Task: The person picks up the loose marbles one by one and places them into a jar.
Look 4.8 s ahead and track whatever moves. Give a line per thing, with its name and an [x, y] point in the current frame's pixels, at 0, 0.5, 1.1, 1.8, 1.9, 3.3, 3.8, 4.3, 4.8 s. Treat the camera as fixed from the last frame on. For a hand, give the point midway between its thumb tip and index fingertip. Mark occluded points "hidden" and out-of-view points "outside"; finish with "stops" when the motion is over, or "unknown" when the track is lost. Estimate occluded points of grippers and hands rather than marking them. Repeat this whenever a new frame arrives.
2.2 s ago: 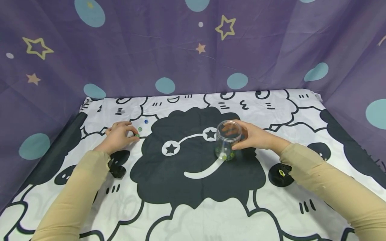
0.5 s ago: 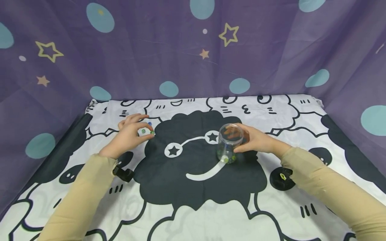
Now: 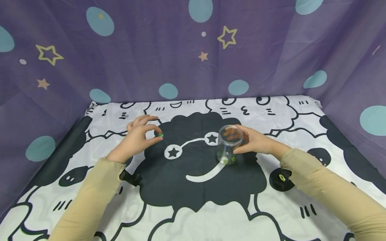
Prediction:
green glass marble: [161, 135] [171, 133] [187, 136] [215, 132] [217, 131] hidden hidden hidden hidden
left hand: [157, 137] [167, 136] [184, 139] [211, 135] [213, 134] [225, 134] [221, 134] [214, 135] [206, 140]

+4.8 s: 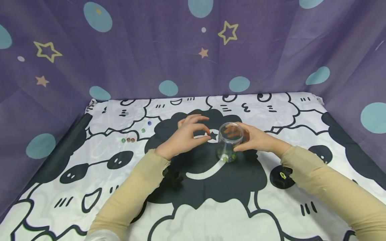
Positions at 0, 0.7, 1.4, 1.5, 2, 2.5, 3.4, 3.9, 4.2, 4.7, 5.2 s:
left hand: [205, 138] [190, 141] [169, 140] [165, 139] [150, 134] [134, 130] [121, 137] [118, 141] stops

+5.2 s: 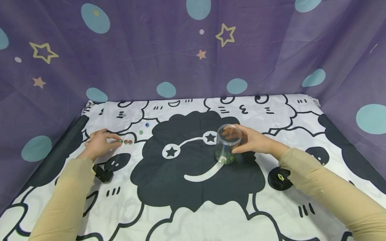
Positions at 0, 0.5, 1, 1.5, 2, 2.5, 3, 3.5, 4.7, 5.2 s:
green glass marble: [121, 141] [119, 140] [117, 137] [117, 137] [120, 134] [125, 132] [133, 131] [142, 132] [174, 128] [190, 126]
left hand: [115, 143] [114, 142] [112, 139] [113, 138] [117, 136] [121, 134] [128, 133] [137, 134] [170, 131] [185, 128]

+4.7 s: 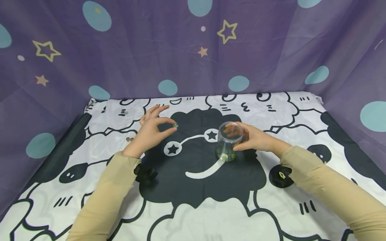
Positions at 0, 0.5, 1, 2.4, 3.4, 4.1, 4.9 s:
green glass marble: [176, 126] [191, 123] [213, 121] hidden hidden hidden hidden
left hand: [171, 128] [187, 126] [208, 124] [218, 128] [203, 133] [185, 136] [159, 140]

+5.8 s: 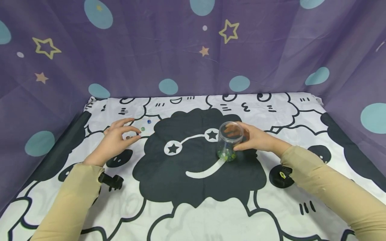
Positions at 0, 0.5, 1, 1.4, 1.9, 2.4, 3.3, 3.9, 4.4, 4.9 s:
left hand: [136, 136] [127, 136] [123, 137] [123, 139] [124, 139] [125, 140] [124, 141] [122, 141] [123, 139] [124, 136]

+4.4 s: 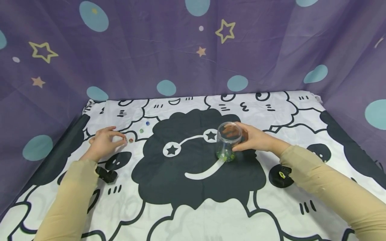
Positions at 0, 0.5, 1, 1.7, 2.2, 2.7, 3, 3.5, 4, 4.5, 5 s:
reddish-brown glass marble: [124, 139] [126, 136] [130, 133] [140, 131] [145, 130] [154, 128] [159, 128] [174, 127] [192, 127] [210, 125] [223, 126]
left hand: [121, 141] [122, 138] [126, 135] [136, 133] [141, 132] [149, 131] [154, 130] [170, 131] [187, 130] [205, 128] [219, 129]

